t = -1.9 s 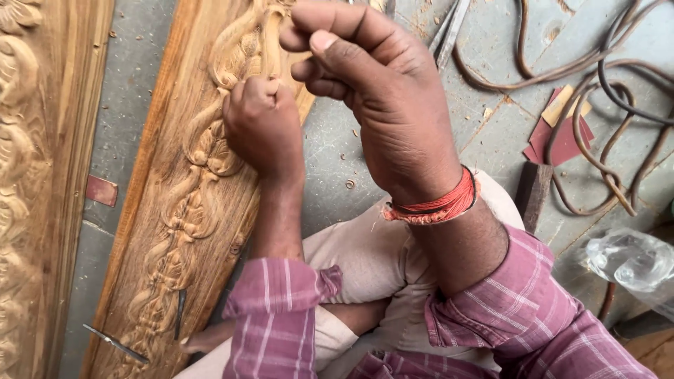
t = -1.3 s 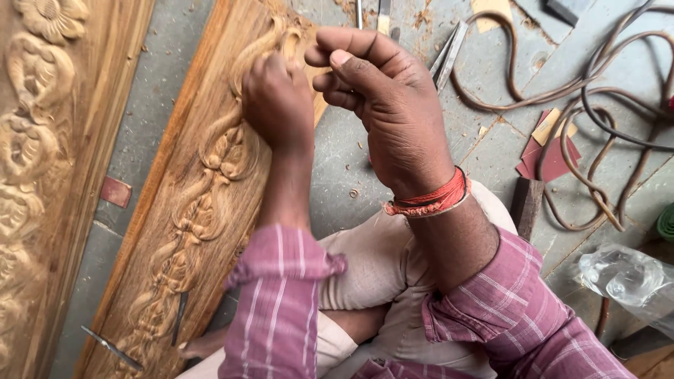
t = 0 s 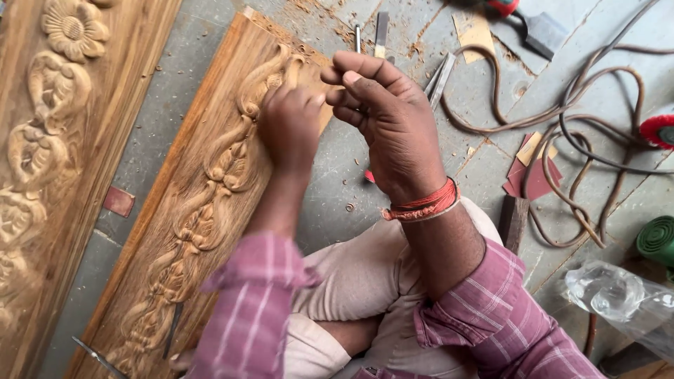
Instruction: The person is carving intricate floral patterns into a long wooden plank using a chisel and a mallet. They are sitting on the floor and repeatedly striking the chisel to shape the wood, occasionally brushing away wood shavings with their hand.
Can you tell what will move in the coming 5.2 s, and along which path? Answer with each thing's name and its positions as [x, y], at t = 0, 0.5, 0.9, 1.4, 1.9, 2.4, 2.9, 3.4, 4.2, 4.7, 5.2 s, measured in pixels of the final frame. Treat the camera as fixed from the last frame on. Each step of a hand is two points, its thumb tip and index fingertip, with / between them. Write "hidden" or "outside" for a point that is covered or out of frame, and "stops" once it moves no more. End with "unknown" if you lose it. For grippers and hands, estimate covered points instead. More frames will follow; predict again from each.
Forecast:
worn folded strip of brown sandpaper: hidden hidden hidden hidden [298, 115] [298, 109] [233, 209] [159, 322] [150, 318] [163, 327] outside
left hand: [316, 98]/[308, 106] [316, 74]/[313, 74] [300, 111]/[290, 123] [304, 108]/[293, 113] [298, 119]/[286, 123] [300, 117]/[290, 123] [297, 127]/[288, 133] [195, 286]/[185, 294] [190, 280]/[186, 276] [202, 275]/[196, 263] [28, 346]/[6, 330]
right hand: [352, 76]/[336, 57] [358, 73]/[341, 53] [359, 76]/[342, 55] [371, 66]/[354, 48] [384, 57]/[370, 36] [382, 61]/[369, 40] [369, 73]/[360, 56] [326, 88]/[329, 80] [239, 158]/[233, 137] [211, 295]/[201, 292] [97, 223]/[103, 201]

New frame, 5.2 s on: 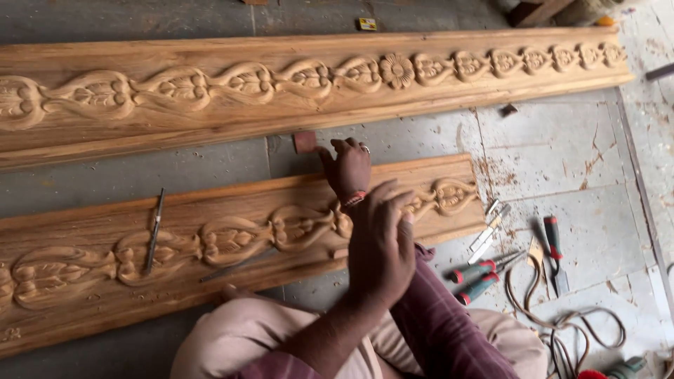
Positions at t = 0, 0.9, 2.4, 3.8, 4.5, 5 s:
square of dark red sandpaper: [304, 141] [486, 194] hidden hidden hidden hidden
left hand: [410, 212]/[409, 195] [393, 206]/[385, 190] [403, 221]/[401, 208] [382, 208]/[381, 193] [352, 198]/[345, 177] [344, 190]/[335, 170]
right hand: [320, 147]/[334, 141] [493, 198]/[492, 189] [440, 178]/[438, 169] [411, 195]/[405, 188] [419, 192]/[417, 186] [425, 182]/[418, 174]

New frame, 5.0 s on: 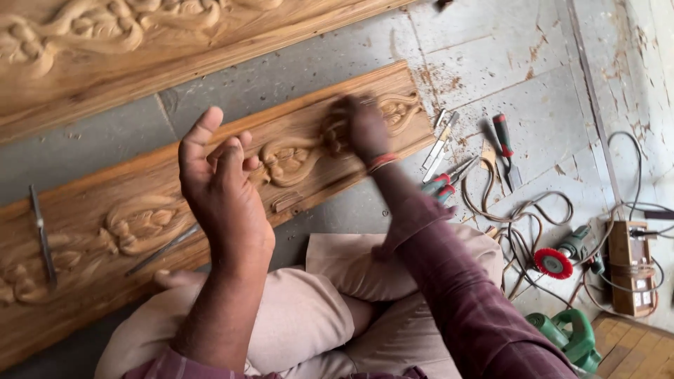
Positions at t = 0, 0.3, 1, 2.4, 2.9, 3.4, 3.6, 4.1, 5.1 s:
square of dark red sandpaper: hidden hidden hidden hidden [372, 166] [361, 183] [364, 179] [352, 183] [352, 176]
left hand: [233, 143]/[216, 117] [259, 141]/[243, 114] [261, 145]/[250, 117] [302, 167]/[303, 151] [363, 188]/[351, 167] [356, 184]/[357, 178] [357, 178]/[352, 166] [360, 192]/[353, 180] [347, 177]/[348, 168]
right hand: [350, 113]/[341, 105] [276, 145]/[276, 131] [335, 129]/[323, 120] [452, 84]/[439, 73] [387, 174]/[382, 161] [375, 183]/[369, 178] [383, 186]/[374, 175] [363, 185]/[363, 173] [358, 172]/[352, 166]

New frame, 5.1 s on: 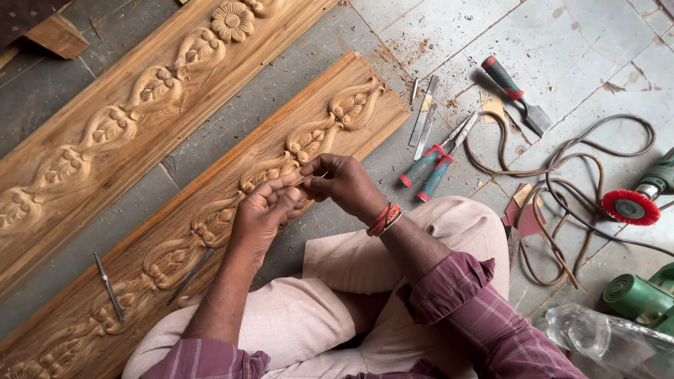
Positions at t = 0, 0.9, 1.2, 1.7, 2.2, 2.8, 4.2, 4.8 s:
square of dark red sandpaper: [302, 186] [298, 193] [288, 196] hidden hidden hidden hidden hidden
left hand: [292, 191]/[296, 181] [290, 192]/[289, 182] [285, 191]/[285, 192] [290, 159]/[293, 164] [317, 111]/[317, 105] [320, 104]/[320, 109] [341, 83]/[342, 80] [350, 75]/[348, 73]
right hand: [308, 181]/[304, 176] [307, 183]/[304, 184] [306, 190]/[293, 183] [327, 163]/[337, 149] [410, 116]/[402, 107] [407, 110]/[391, 107] [409, 119]/[394, 113] [399, 124]/[385, 117]

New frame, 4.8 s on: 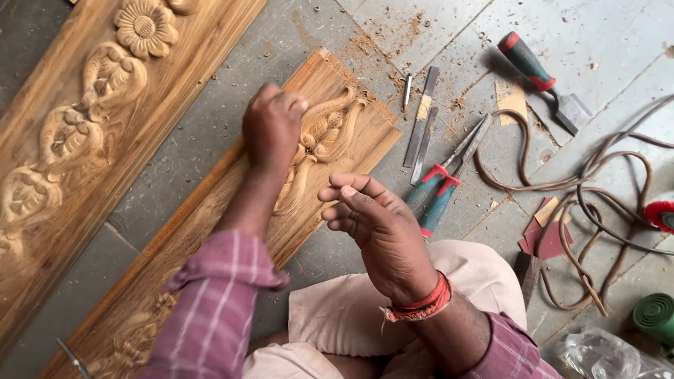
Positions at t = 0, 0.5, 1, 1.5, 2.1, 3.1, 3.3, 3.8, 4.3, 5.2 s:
square of dark red sandpaper: hidden hidden hidden hidden hidden hidden [294, 99] [311, 81] [329, 63] [276, 109]
left hand: [302, 99]/[300, 97] [279, 118]/[274, 115] [263, 127]/[263, 135] [281, 72]/[278, 81] [295, 65]/[289, 73] [327, 77]/[315, 75] [303, 96]/[292, 94] [323, 87]/[315, 86] [328, 66]/[326, 67] [268, 107]/[265, 99]
right hand: [351, 190]/[334, 178] [339, 223]/[318, 213] [340, 235]/[316, 225] [335, 237]/[313, 225] [336, 239]/[315, 228] [328, 247]/[308, 238] [333, 243]/[310, 233] [328, 243]/[306, 234] [334, 235]/[311, 228] [341, 242]/[318, 231]

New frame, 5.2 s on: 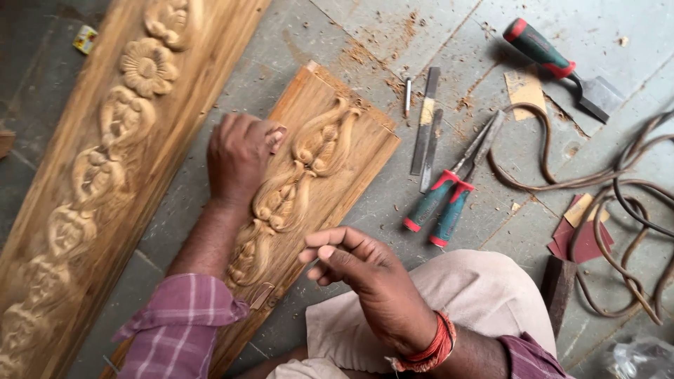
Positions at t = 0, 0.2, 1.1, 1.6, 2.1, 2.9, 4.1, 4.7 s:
square of dark red sandpaper: [278, 134] [278, 139] hidden hidden [312, 90] hidden [247, 196] [240, 214]
left hand: [271, 133]/[267, 127] [267, 158]/[275, 146] [309, 134]/[317, 99] [321, 135]/[316, 97] [320, 123]/[310, 90] [252, 202]/[254, 166] [247, 238]/[246, 196] [232, 256]/[235, 219]

